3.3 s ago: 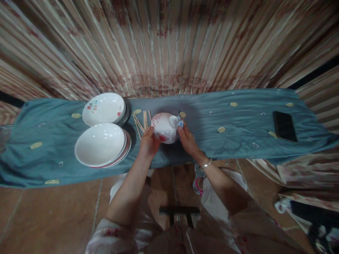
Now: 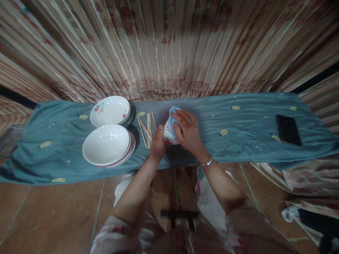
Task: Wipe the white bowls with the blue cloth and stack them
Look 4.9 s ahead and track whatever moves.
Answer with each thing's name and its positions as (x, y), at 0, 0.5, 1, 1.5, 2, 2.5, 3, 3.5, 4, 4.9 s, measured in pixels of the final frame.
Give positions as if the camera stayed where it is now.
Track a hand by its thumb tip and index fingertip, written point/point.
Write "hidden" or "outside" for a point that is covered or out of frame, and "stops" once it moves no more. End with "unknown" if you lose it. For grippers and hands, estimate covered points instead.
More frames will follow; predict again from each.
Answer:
white bowl with red pattern: (171, 131) (176, 128) (175, 128) (171, 129) (168, 129) (168, 128) (167, 127) stops
light blue cloth: (173, 118) (185, 121) (188, 122) (185, 128) (181, 128) (179, 133) (174, 138) (169, 132) (168, 130) (173, 126)
left hand: (161, 123)/(169, 129) (164, 125)/(168, 131) (162, 124)/(167, 127) (159, 124)/(163, 124) (158, 124)/(163, 122) (158, 121)/(164, 120) (158, 122)/(163, 121) (160, 124)/(161, 127) unknown
right hand: (175, 124)/(170, 115) (188, 117)/(182, 113) (190, 120)/(185, 117) (187, 125)/(182, 121) (180, 131)/(181, 123) (174, 140)/(182, 126) (169, 152)/(173, 134) (165, 151)/(164, 137) (167, 146)/(164, 133) (175, 133)/(173, 119)

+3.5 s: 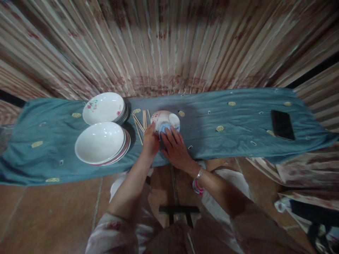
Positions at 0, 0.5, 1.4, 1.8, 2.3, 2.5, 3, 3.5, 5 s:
light blue cloth: (165, 129) (163, 127) (169, 123) (173, 121) (179, 121) (179, 121) (179, 127) (176, 130) (165, 129)
right hand: (161, 148)/(159, 134) (162, 143)/(159, 130) (170, 129)/(168, 116) (178, 124)/(174, 112) (182, 124)/(180, 114) (182, 125)/(181, 115) (176, 132)/(181, 119) (171, 139)/(180, 124) (163, 146)/(160, 133)

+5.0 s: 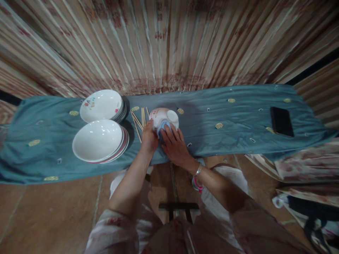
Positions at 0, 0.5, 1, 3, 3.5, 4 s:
light blue cloth: (164, 127) (161, 125) (164, 121) (184, 120) (182, 124) (180, 128)
right hand: (162, 144)/(159, 131) (162, 139)/(158, 127) (163, 130)/(160, 118) (185, 115)/(179, 114) (184, 120)/(178, 118) (181, 123)/(176, 120)

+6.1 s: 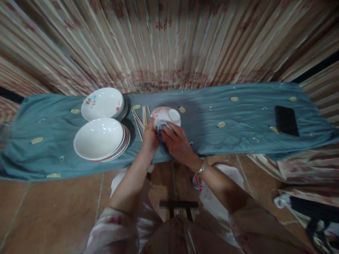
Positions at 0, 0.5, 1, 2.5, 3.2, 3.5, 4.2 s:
light blue cloth: (162, 127) (164, 120) (171, 119) (185, 119) (186, 122) (183, 126) (173, 133)
right hand: (165, 138)/(158, 133) (165, 135)/(157, 126) (173, 124)/(170, 110) (186, 113)/(180, 115) (186, 116)/(181, 117) (183, 122)/(181, 120) (175, 137)/(175, 131)

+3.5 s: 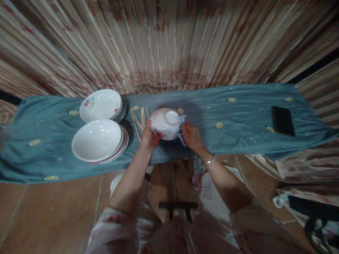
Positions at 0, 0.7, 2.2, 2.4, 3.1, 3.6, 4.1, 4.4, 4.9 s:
light blue cloth: (182, 127) (172, 134) (174, 116) (174, 116) (173, 119) (173, 117) (178, 115) (179, 116) (177, 120)
left hand: (150, 120)/(155, 113) (149, 118)/(154, 113) (152, 116)/(158, 112) (152, 117)/(157, 112) (152, 116)/(157, 113) stops
right hand: (182, 123)/(179, 121) (174, 138)/(173, 132) (171, 130)/(171, 116) (171, 129)/(171, 117) (174, 131)/(170, 123) (174, 132)/(171, 119) (175, 128)/(175, 117) (175, 128)/(175, 119) (176, 130)/(173, 123)

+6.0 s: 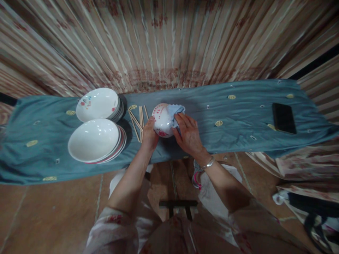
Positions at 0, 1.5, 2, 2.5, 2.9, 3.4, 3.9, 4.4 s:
light blue cloth: (176, 114) (173, 113) (177, 112) (179, 119) (179, 124) (180, 127) (174, 127) (166, 124)
left hand: (154, 114)/(160, 112) (156, 115)/(162, 116) (157, 115)/(163, 116) (154, 115)/(160, 114) (153, 115)/(159, 114) (152, 115)/(159, 113) (153, 114)/(160, 114) (157, 119)/(161, 119)
right hand: (173, 128)/(173, 116) (171, 125)/(168, 113) (175, 120)/(173, 110) (178, 121)/(178, 112) (181, 123)/(180, 116) (181, 126)/(178, 119) (174, 132)/(170, 121) (167, 133)/(161, 121)

